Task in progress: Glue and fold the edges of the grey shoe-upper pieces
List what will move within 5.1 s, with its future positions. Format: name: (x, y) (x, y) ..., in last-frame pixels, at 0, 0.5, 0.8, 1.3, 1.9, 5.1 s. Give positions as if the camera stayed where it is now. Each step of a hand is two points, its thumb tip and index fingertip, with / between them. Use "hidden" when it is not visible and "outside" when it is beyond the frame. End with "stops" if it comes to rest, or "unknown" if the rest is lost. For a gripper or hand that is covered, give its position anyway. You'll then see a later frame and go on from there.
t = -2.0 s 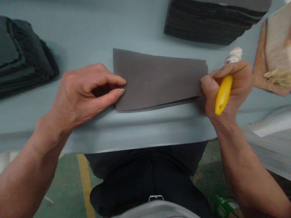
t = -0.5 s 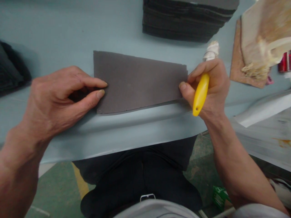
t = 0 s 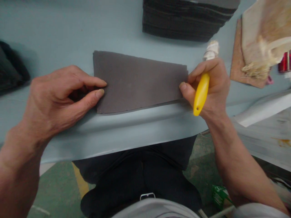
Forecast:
yellow-handled glue brush: (205, 78) (205, 77) (204, 78) (204, 77) (203, 79) (199, 76)
grey shoe-upper piece: (140, 82) (139, 83) (140, 83) (140, 83) (137, 83) (151, 82)
right hand: (175, 87)/(191, 80) (175, 88)/(190, 79) (176, 88)/(188, 81) (174, 88)/(188, 80) (179, 92)/(185, 83) (179, 85)/(188, 81)

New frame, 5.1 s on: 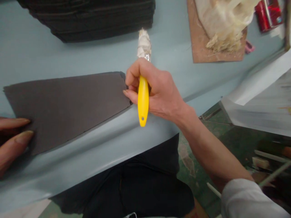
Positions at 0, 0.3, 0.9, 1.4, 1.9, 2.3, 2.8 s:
yellow-handled glue brush: (144, 79) (148, 78) (130, 92) (135, 93) (139, 110) (140, 112) (130, 114)
grey shoe-upper piece: (73, 110) (74, 110) (73, 112) (71, 112) (75, 113) (79, 112) (66, 112)
right hand: (126, 95)/(131, 89) (125, 94)/(134, 87) (111, 100)/(112, 99) (109, 101)/(120, 100) (112, 119)/(135, 103) (116, 117)/(134, 104) (109, 115)/(120, 107)

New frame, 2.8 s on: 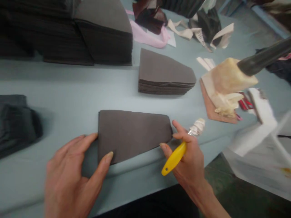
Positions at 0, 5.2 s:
yellow-handled glue brush: (184, 146) (196, 137)
grey shoe-upper piece: (134, 133) (153, 126)
right hand: (163, 142)/(172, 138) (181, 131)/(185, 131)

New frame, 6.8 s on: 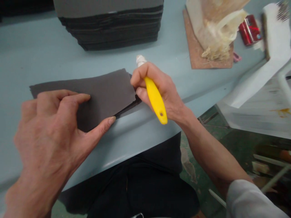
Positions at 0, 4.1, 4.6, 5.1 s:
grey shoe-upper piece: (90, 100) (90, 104) (91, 107) (78, 104)
left hand: (110, 119)/(83, 97) (80, 115)/(83, 109) (126, 104)/(123, 89) (109, 107)/(92, 87)
right hand: (136, 94)/(133, 89) (127, 95)/(140, 93) unknown

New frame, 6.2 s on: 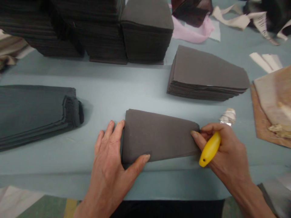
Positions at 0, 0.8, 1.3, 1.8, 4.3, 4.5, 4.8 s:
yellow-handled glue brush: (218, 137) (225, 148) (223, 145) (228, 155) hidden (244, 163) (243, 211)
dark blue-grey shoe-upper piece: (25, 110) (25, 110) hidden hidden outside outside (76, 156)
left hand: (140, 151)/(121, 121) (134, 155)/(127, 128) (130, 160)/(123, 125) unknown
right hand: (191, 130)/(201, 131) (198, 141)/(208, 140) (200, 140)/(207, 139) (193, 153)/(211, 149) unknown

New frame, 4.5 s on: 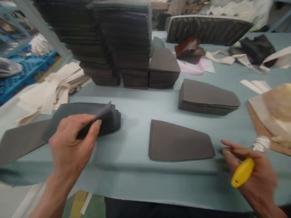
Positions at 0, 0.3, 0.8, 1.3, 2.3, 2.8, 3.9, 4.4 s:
yellow-handled glue brush: (251, 162) (244, 179) (189, 156) (213, 146) (231, 149) (231, 149) (231, 148) (246, 153)
dark blue-grey shoe-upper piece: (82, 123) (140, 137) (148, 142) (164, 139) (182, 138) stops
left hand: (98, 123)/(97, 121) (143, 147)/(148, 144) (155, 150)/(158, 148) (135, 146)/(133, 138) (158, 149)/(161, 140) (161, 148)/(164, 140) unknown
right hand: (221, 153)/(234, 154) (204, 162)/(215, 164) (167, 143)/(178, 147) (191, 136)/(201, 142) (208, 141)/(219, 146) (208, 141)/(219, 146) (212, 143)/(221, 146) (229, 146)/(234, 147)

